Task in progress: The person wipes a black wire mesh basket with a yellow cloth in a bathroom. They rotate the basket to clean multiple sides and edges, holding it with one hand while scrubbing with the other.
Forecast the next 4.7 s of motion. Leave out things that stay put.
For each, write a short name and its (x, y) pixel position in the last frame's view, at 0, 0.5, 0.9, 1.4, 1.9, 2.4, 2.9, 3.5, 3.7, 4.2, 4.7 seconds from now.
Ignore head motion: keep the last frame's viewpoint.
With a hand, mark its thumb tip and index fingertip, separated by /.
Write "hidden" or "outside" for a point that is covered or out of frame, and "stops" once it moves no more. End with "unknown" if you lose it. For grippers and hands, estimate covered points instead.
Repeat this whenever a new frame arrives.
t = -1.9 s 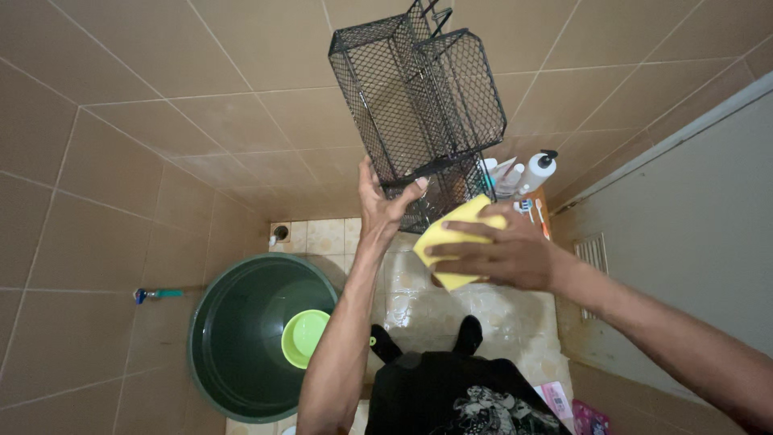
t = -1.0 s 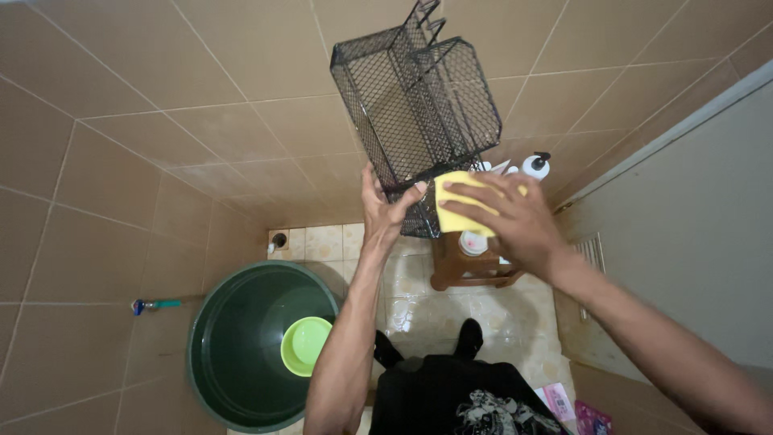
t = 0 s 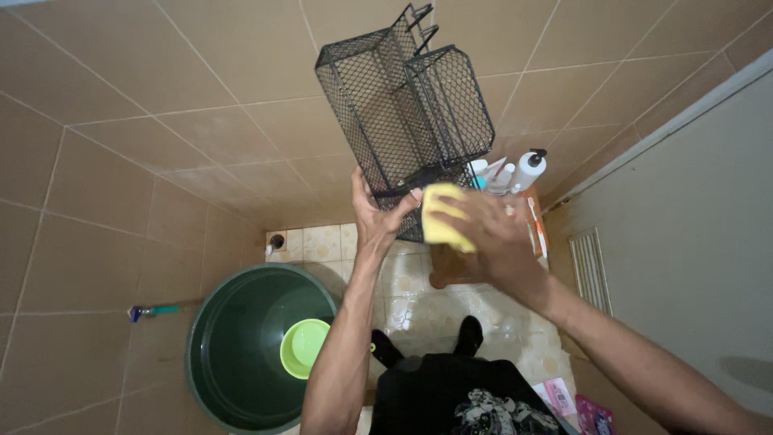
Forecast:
black wire mesh basket: (408, 123) (407, 123) (405, 123) (394, 127) (392, 130) (386, 128) stops
yellow cloth: (448, 216) (462, 199) (456, 204) (479, 205) (482, 196) (481, 191) (483, 194) (477, 186) (479, 190) (476, 203) (468, 205)
left hand: (419, 194)/(372, 155) (424, 194)/(374, 157) (420, 195)/(369, 158) (416, 196)/(351, 163) (414, 197)/(360, 165) (411, 200)/(356, 166) stops
right hand: (452, 246)/(442, 208) (480, 230)/(452, 184) (468, 228)/(451, 188) (500, 229)/(470, 192) (498, 212)/(468, 180) (488, 198)/(470, 173) (490, 193)/(475, 172) (486, 190)/(469, 171) (482, 190)/(469, 171) (482, 202)/(471, 179) (493, 218)/(460, 201)

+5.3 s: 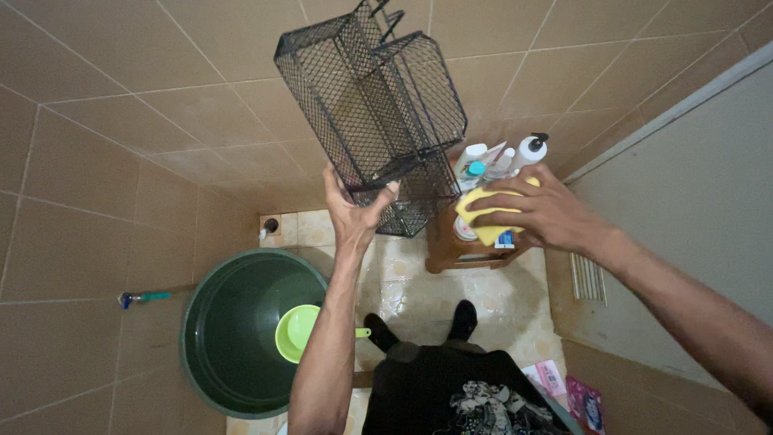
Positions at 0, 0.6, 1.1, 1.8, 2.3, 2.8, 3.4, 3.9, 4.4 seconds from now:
black wire mesh basket: (376, 115) (371, 111) (369, 114) (371, 110) (371, 107) (378, 102) (390, 110) (398, 108) (401, 111)
yellow cloth: (493, 209) (497, 211) (492, 208) (498, 204) (458, 228) (471, 216) (477, 202) (467, 217) (469, 203)
left hand: (393, 188)/(347, 152) (386, 181)/(342, 150) (401, 187)/(341, 158) (407, 182)/(348, 154) (410, 180)/(355, 155) (419, 177)/(359, 151) (425, 182)/(365, 153) stops
right hand: (513, 235)/(470, 220) (506, 243)/(473, 221) (509, 228)/(484, 194) (511, 220)/(490, 183) (451, 254)/(444, 221) (470, 231)/(460, 208) (486, 221)/(471, 189) (468, 239)/(456, 209) (468, 231)/(461, 197)

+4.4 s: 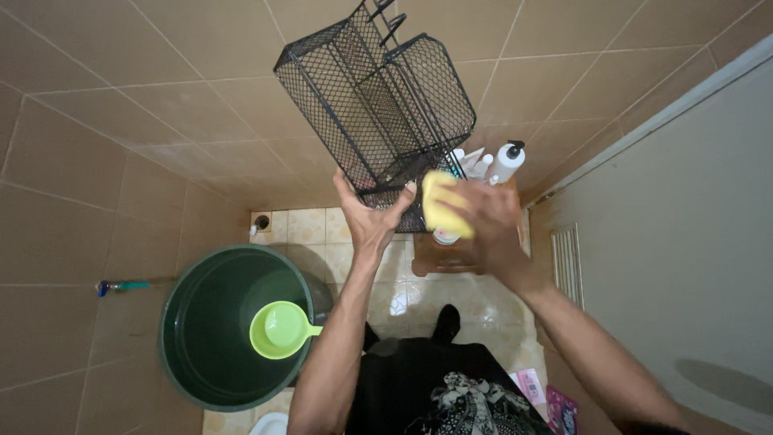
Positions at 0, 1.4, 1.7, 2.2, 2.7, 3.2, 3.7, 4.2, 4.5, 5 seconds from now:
black wire mesh basket: (382, 114) (348, 111) (337, 112) (332, 102) (337, 98) (338, 95) (355, 103) (349, 100) (349, 96) (367, 103)
yellow cloth: (446, 204) (462, 225) (454, 223) (457, 220) (461, 205) (444, 209) (448, 217) (437, 224) (425, 200) (425, 197)
left hand: (410, 186)/(352, 157) (405, 180)/(334, 160) (394, 181)/(322, 156) (387, 178)/(315, 152) (391, 177)/(318, 148) (391, 173)/(322, 146) (391, 169)/(331, 147) (385, 162)/(329, 141) (385, 160)/(329, 139) (391, 165)/(334, 141)
right hand: (446, 232)/(437, 198) (483, 237)/(455, 217) (462, 242)/(445, 216) (478, 248)/(445, 213) (476, 228)/(451, 195) (435, 236)/(427, 203) (444, 239)/(424, 223) (438, 257)/(417, 237) (436, 233)/(403, 221) (441, 227)/(406, 223)

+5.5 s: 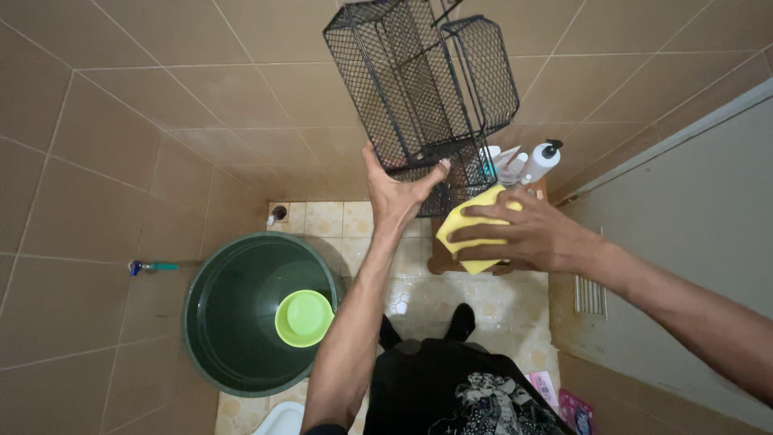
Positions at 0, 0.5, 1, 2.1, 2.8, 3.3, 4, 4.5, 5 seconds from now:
black wire mesh basket: (424, 99) (432, 102) (443, 107) (420, 104) (415, 105) (420, 102) (414, 104) stops
yellow cloth: (478, 230) (478, 206) (492, 195) (500, 205) (507, 189) (505, 200) (513, 192) (505, 200) (499, 210)
right hand: (497, 271)/(459, 254) (487, 246)/(453, 231) (508, 226)/(474, 201) (497, 216)/(488, 195) (506, 219)/(500, 184) (510, 219)/(502, 186) (519, 210)/(504, 180) (509, 229)/(497, 189) (499, 225)/(495, 195)

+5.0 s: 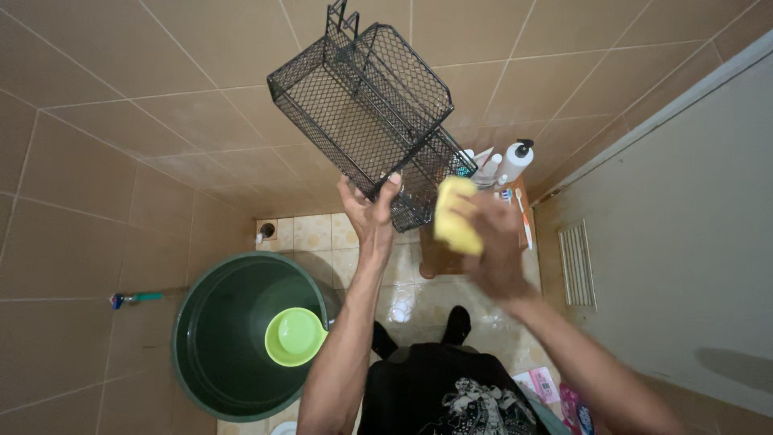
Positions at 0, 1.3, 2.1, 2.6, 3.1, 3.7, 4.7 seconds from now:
black wire mesh basket: (370, 118) (364, 114) (394, 123) (403, 124) (412, 143) (382, 121) (391, 135)
yellow cloth: (458, 215) (447, 233) (499, 169) (503, 168) (523, 171) (488, 203) (441, 178)
left hand: (394, 179)/(355, 162) (396, 177)/(348, 158) (413, 193)/(368, 160) (420, 202)/(377, 161) (359, 142)/(372, 146) (367, 161)/(344, 153) (394, 170)/(356, 156)
right hand: (460, 230)/(452, 202) (465, 241)/(437, 227) (497, 179)/(496, 149) (492, 170)/(492, 152) (512, 175)/(509, 169) (491, 205)/(491, 179) (449, 174)/(442, 161)

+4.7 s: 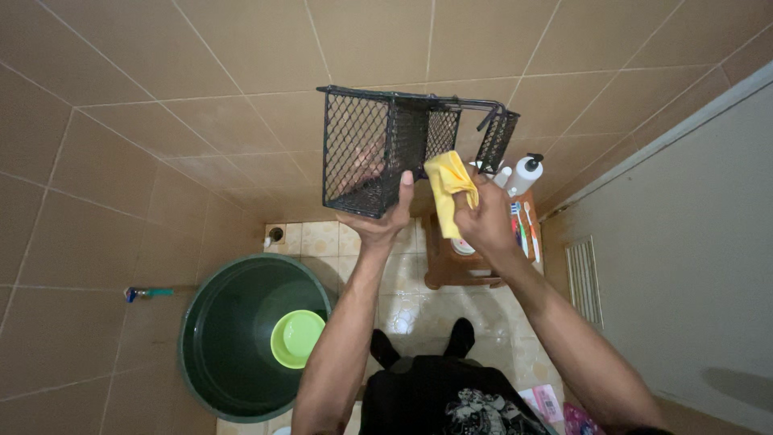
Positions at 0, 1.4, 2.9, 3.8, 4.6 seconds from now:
black wire mesh basket: (405, 145) (386, 140) (393, 144) (386, 144) (382, 134)
yellow cloth: (451, 188) (444, 198) (437, 197) (454, 195) (465, 218)
left hand: (406, 178)/(370, 163) (382, 178)/(330, 173) (395, 182)/(331, 183) (384, 179)/(336, 170) (372, 167)/(351, 164)
right hand: (459, 185)/(453, 172) (453, 198)/(437, 176) (450, 204)/(436, 168) (458, 192)/(454, 174) (464, 210)/(460, 195)

